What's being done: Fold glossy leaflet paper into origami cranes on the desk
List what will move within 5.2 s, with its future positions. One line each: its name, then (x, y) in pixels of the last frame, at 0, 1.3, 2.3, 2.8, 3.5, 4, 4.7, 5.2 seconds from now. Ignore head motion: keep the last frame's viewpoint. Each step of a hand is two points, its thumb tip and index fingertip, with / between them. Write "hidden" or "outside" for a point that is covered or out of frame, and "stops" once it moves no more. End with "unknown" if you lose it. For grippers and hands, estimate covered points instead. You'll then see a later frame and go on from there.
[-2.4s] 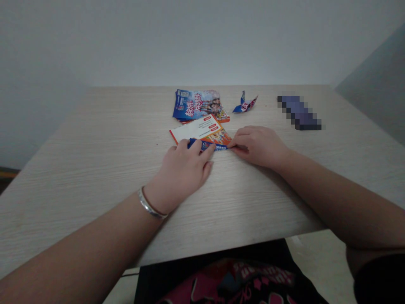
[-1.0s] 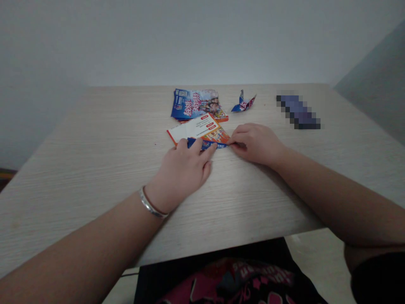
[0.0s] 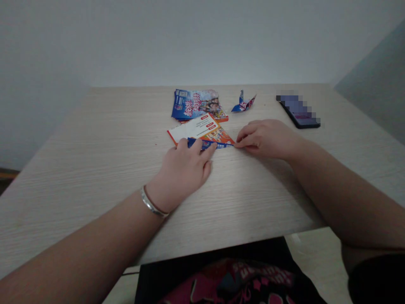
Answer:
left hand: (210, 160)/(214, 145) (210, 161)/(219, 145) (188, 158)/(191, 160) (206, 155)/(209, 151) (212, 151)/(209, 150) (212, 150)/(209, 152) (201, 147)/(199, 151) (212, 155)/(210, 156)
right hand: (243, 146)/(234, 149) (234, 151)/(226, 149) (237, 151)/(233, 153) (231, 151)/(230, 151) (224, 148)/(220, 147) (227, 151)/(227, 152) (233, 145)/(230, 143) (219, 156)/(219, 158)

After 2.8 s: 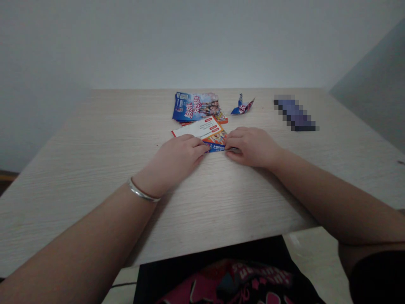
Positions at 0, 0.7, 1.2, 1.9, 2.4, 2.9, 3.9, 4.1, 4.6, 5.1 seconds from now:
partly folded glossy leaflet: (201, 135) (199, 135) (198, 137) (200, 137) (191, 138) (203, 140) (213, 141) (216, 141) (212, 144) (218, 145)
left hand: (203, 155)/(207, 151) (209, 151)/(206, 151) (208, 151)/(205, 152) (198, 147)/(196, 151) (208, 155)/(206, 156) (200, 157)/(198, 160) (191, 150)/(193, 149) (206, 158)/(205, 154) (204, 163)/(202, 143) (202, 156)/(209, 151)
right hand: (227, 151)/(226, 151) (220, 149)/(217, 148) (223, 151)/(223, 152) (228, 145)/(226, 144) (215, 156)/(215, 158) (229, 158)/(233, 159) (236, 157)/(241, 156) (230, 151)/(225, 156) (236, 156)/(223, 146) (232, 156)/(231, 158)

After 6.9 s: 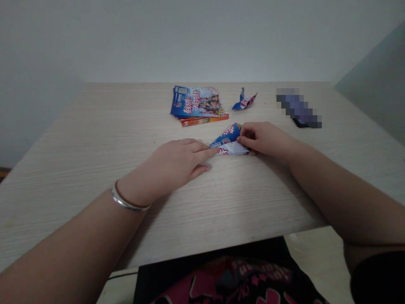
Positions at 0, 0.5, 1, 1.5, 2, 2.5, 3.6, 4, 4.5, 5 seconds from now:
left hand: (211, 168)/(219, 152) (217, 174)/(220, 151) (216, 174)/(222, 152) (217, 177)/(220, 154) (213, 167)/(215, 156) (213, 162)/(213, 157) (216, 178)/(219, 152) (216, 179)/(219, 154) (213, 174)/(217, 157) (210, 174)/(218, 160)
right hand: (236, 142)/(245, 143) (238, 133)/(239, 131) (226, 143)/(232, 143) (226, 143)/(230, 143) (226, 144)/(230, 145) (226, 144)/(230, 145) (227, 147)/(232, 147) (223, 148)/(231, 145) (224, 155)/(223, 155) (226, 152)/(224, 156)

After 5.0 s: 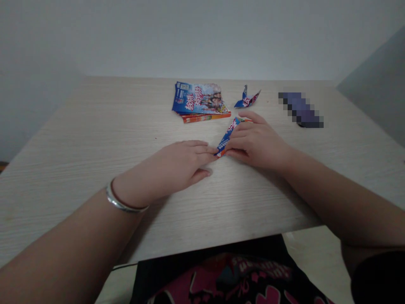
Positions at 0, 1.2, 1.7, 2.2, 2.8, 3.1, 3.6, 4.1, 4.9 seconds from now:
left hand: (209, 172)/(218, 158) (209, 169)/(215, 160) (212, 169)/(215, 159) (212, 168)/(212, 159) (212, 164)/(216, 159) (211, 163)/(212, 161) (207, 161)/(208, 160) (210, 162)/(209, 162) (213, 164)/(218, 158)
right hand: (226, 151)/(224, 154) (218, 149)/(223, 149) (219, 147)/(225, 147) (220, 147)/(226, 147) (221, 147)/(226, 146) (222, 147)/(228, 146) (220, 148)/(227, 147) (220, 149)/(226, 146) (232, 143)/(237, 140)

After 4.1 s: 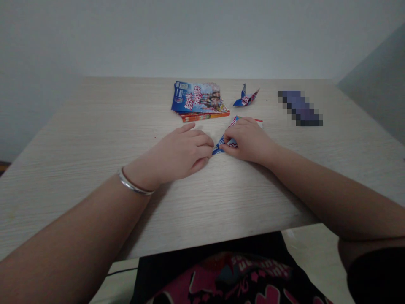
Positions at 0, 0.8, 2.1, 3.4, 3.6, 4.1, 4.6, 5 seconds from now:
left hand: (209, 158)/(209, 159) (212, 161)/(217, 155) (215, 163)/(222, 150) (214, 161)/(221, 150) (214, 162)/(222, 150) (213, 161)/(222, 149) (214, 165)/(222, 150) (205, 160)/(203, 160)
right hand: (220, 147)/(225, 144) (231, 141)/(236, 138) (231, 135)/(237, 122) (236, 138)/(251, 131) (241, 139)/(256, 134) (253, 137)/(267, 135) (224, 144)/(230, 142) (227, 145)/(232, 141)

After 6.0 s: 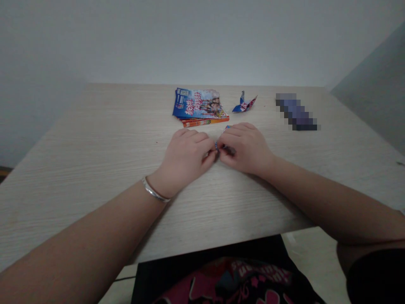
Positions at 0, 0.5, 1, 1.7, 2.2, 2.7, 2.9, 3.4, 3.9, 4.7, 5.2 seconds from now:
partly folded glossy leaflet: (225, 141) (227, 136) (221, 134) (222, 146) (225, 144) (232, 141) (227, 142) (226, 143) (235, 138) (224, 142) (219, 147)
left hand: (215, 151)/(209, 154) (206, 147)/(201, 155) (197, 140)/(194, 147) (208, 153)/(207, 154) (201, 156)/(200, 157) (193, 153)/(190, 154) (201, 154)/(201, 153) (200, 155)/(198, 154) (192, 149)/(190, 151) (210, 160)/(210, 159) (211, 161)/(213, 160)
right hand: (221, 150)/(219, 151) (238, 143)/(236, 143) (253, 128)/(248, 129) (223, 151)/(218, 150) (226, 153)/(220, 153) (239, 145)/(233, 146) (235, 147)/(228, 148) (232, 148)/(226, 149) (241, 137)/(237, 139) (244, 148)/(233, 149) (239, 144)/(235, 138)

